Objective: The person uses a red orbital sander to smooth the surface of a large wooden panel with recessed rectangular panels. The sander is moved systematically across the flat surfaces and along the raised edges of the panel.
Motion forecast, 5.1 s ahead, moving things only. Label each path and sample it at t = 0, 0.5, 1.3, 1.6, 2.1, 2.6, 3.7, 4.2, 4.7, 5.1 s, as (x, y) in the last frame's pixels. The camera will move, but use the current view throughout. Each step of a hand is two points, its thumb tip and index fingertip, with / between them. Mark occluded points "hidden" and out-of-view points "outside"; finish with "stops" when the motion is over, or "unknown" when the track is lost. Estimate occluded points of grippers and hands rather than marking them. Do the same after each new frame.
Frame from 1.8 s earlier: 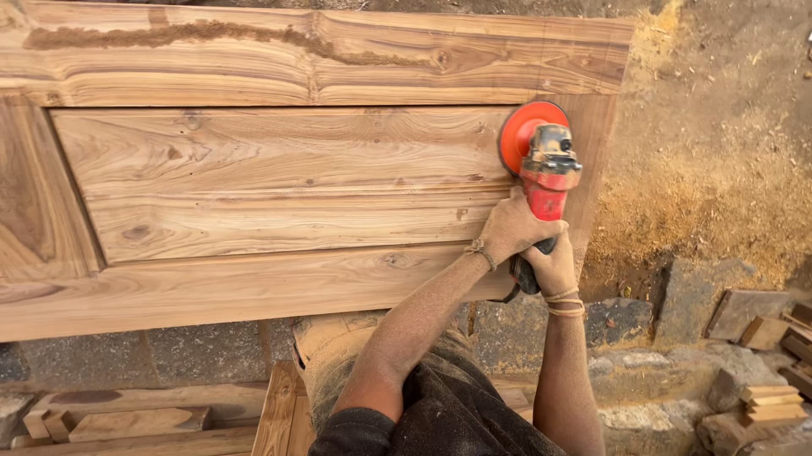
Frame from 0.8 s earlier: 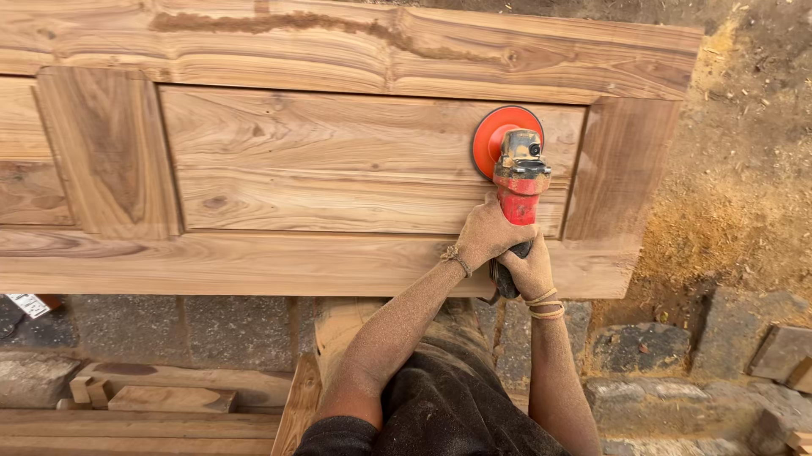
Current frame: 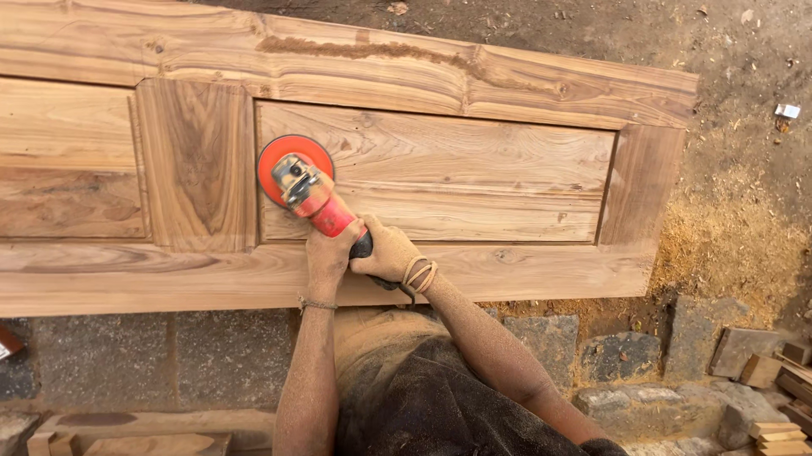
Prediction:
red orbital sander with orange disc: (311, 195) (468, 185) (594, 222) (595, 269) (484, 239) (585, 224) (360, 225) (581, 213) (598, 260) (533, 252)
left hand: (357, 221)/(344, 217) (509, 226)/(488, 213) (621, 269)/(582, 251) (618, 318)/(578, 294) (526, 282)/(499, 259) (604, 273)/(562, 246) (404, 254)/(394, 250) (611, 261)/(566, 235) (622, 308)/(587, 283) (571, 300)/(534, 272)
right hand: (354, 262)/(359, 218) (489, 259)/(496, 219) (581, 288)/(591, 270) (578, 336)/(589, 314) (489, 313)/(500, 274) (558, 286)/(573, 272) (396, 291)/(404, 244) (565, 281)/(581, 256) (577, 322)/(589, 299) (524, 323)/(539, 291)

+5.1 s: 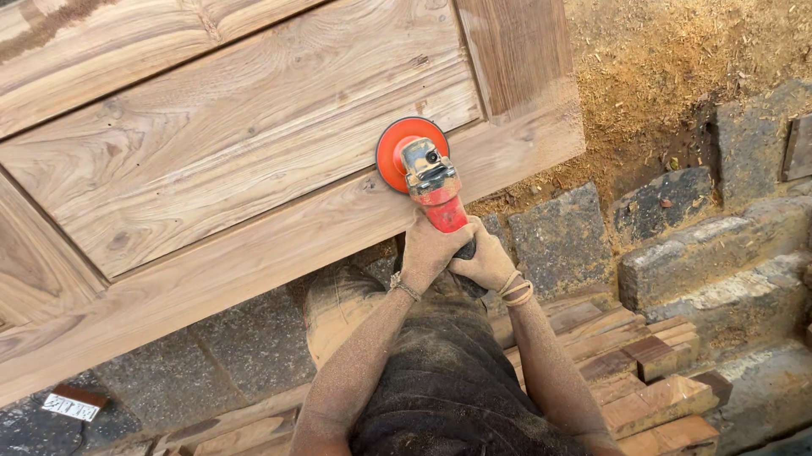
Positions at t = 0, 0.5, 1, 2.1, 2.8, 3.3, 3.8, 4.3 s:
red orbital sander with orange disc: (431, 184) (466, 184) (467, 175) (154, 339) (208, 331) (112, 284) (118, 313) (28, 330)
left hand: (475, 227)/(441, 206) (502, 230)/(468, 207) (502, 225)/(472, 203) (218, 352)/(196, 334) (269, 359)/(246, 331) (170, 328)/(174, 306) (158, 368)/(138, 328) (98, 369)/(77, 329)
right hand: (448, 264)/(463, 221) (470, 260)/(485, 225) (467, 254)/(481, 221) (239, 386)/(215, 325) (268, 399)/(266, 334) (187, 379)/(198, 312) (156, 388)/(165, 321) (95, 404)/(78, 334)

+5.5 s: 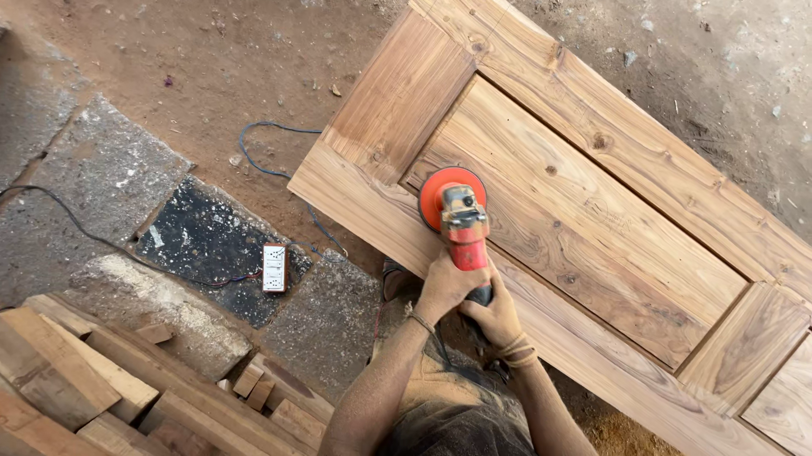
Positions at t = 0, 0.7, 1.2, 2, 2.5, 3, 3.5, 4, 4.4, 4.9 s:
red orbital sander with orange disc: (463, 224) (430, 206) (431, 195) (475, 204) (540, 264) (592, 312) (660, 361) (626, 340) (645, 341) (594, 303)
left hand: (490, 270)/(463, 249) (452, 254)/(428, 238) (456, 239)/(428, 224) (504, 255)/(473, 236) (561, 317)/(531, 290) (610, 369)/(577, 338) (664, 412)/(631, 379) (639, 389)/(620, 373) (647, 392)/(609, 360) (603, 354)/(572, 323)
right hand: (461, 302)/(479, 255) (424, 287)/(447, 245) (423, 272)/(448, 227) (470, 282)/(494, 238) (525, 337)/(554, 298) (573, 383)/(599, 347) (629, 416)/(643, 393) (600, 400)/(618, 367) (613, 399)/(626, 377) (563, 362)/(582, 332)

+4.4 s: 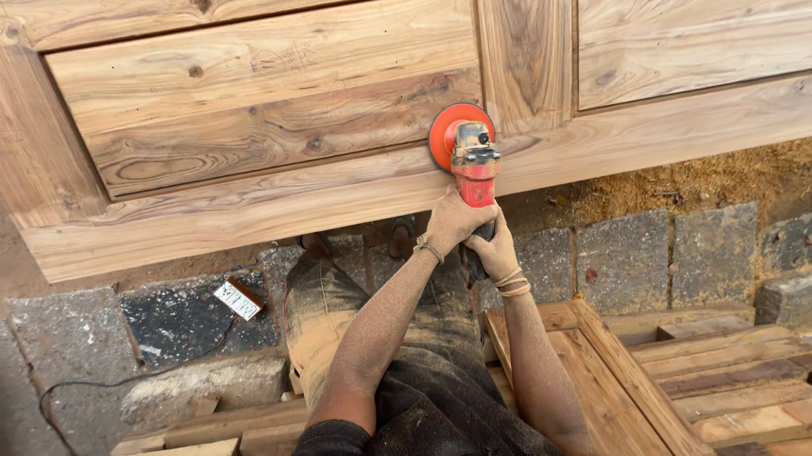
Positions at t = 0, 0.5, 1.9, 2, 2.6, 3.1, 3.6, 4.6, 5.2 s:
red orbital sander with orange disc: (473, 162) (389, 173) (252, 186) (277, 189) (367, 183) (452, 183) (572, 176) (157, 176) (157, 160)
left hand: (493, 212)/(463, 199) (412, 217)/(390, 201) (293, 222)/(285, 209) (314, 224)/(304, 210) (403, 226)/(382, 206) (481, 228)/(463, 209) (579, 234)/(550, 207) (187, 198)/(187, 193) (188, 187)/(191, 181)
right hand: (464, 240)/(478, 207) (387, 248)/(403, 204) (277, 262)/(289, 208) (296, 263)/(308, 208) (378, 259)/(396, 208) (451, 257)/(471, 210) (537, 249)/(559, 226) (211, 238)/(205, 180) (192, 233)/(193, 170)

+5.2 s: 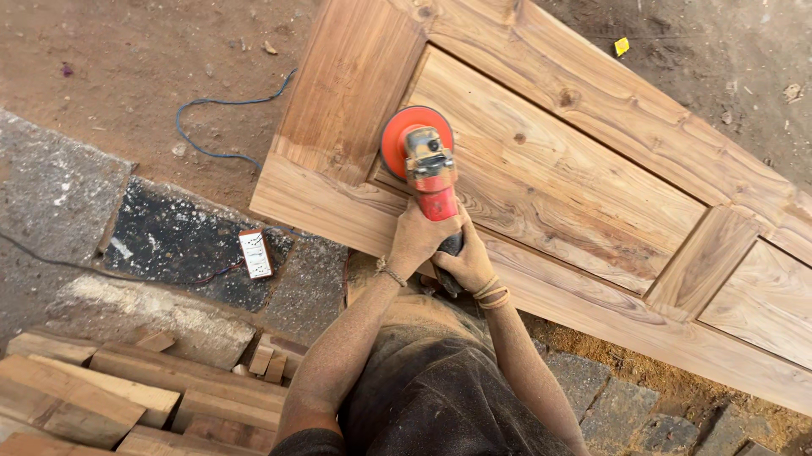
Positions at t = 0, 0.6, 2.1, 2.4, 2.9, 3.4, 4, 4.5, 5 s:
red orbital sander with orange disc: (430, 170) (511, 193) (622, 264) (521, 219) (432, 198) (544, 235) (627, 263) (629, 262) (491, 207)
left hand: (463, 217)/(430, 197) (543, 247)/(516, 224) (627, 313)/(596, 288) (546, 266)/(514, 239) (468, 231)/(448, 218) (573, 278)/(546, 259) (640, 311)/(616, 285) (632, 311)/(605, 290) (518, 249)/(491, 230)
right hand: (432, 253)/(456, 197) (513, 272)/(534, 221) (595, 326)/(612, 292) (507, 292)/(523, 248) (454, 275)/(466, 215) (544, 308)/(563, 257) (609, 326)/(632, 290) (601, 320)/(615, 296) (497, 281)/(515, 228)

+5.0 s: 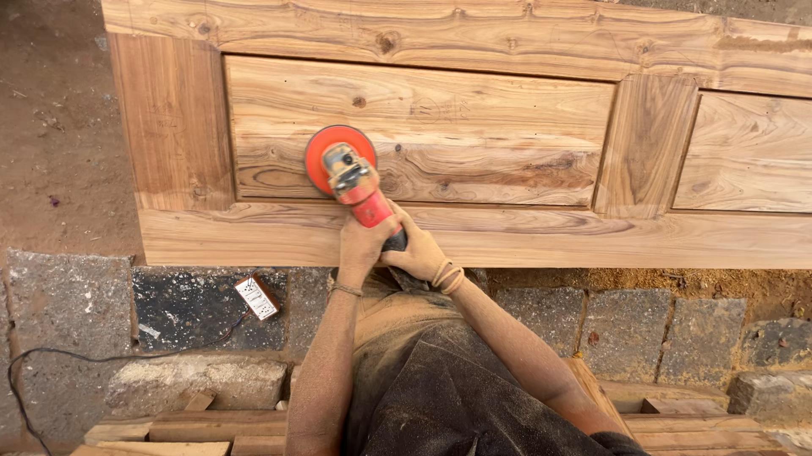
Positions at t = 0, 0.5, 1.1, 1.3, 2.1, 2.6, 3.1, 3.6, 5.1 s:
red orbital sander with orange disc: (354, 182) (379, 177) (528, 186) (550, 194) (487, 197) (270, 195) (376, 193) (470, 194) (366, 203)
left hand: (394, 215)/(377, 203) (418, 210)/(403, 200) (558, 235)/(527, 215) (576, 243)/(547, 221) (507, 243)/(480, 223) (313, 220)/(309, 214) (417, 229)/(403, 217) (506, 236)/(476, 215) (393, 247)/(377, 227)
right hand: (383, 253)/(390, 194) (406, 247)/(417, 192) (526, 261)/(549, 214) (545, 268)/(570, 223) (473, 270)/(493, 229) (311, 257)/(316, 201) (402, 265)/(414, 210) (479, 267)/(496, 214) (368, 277)/(386, 229)

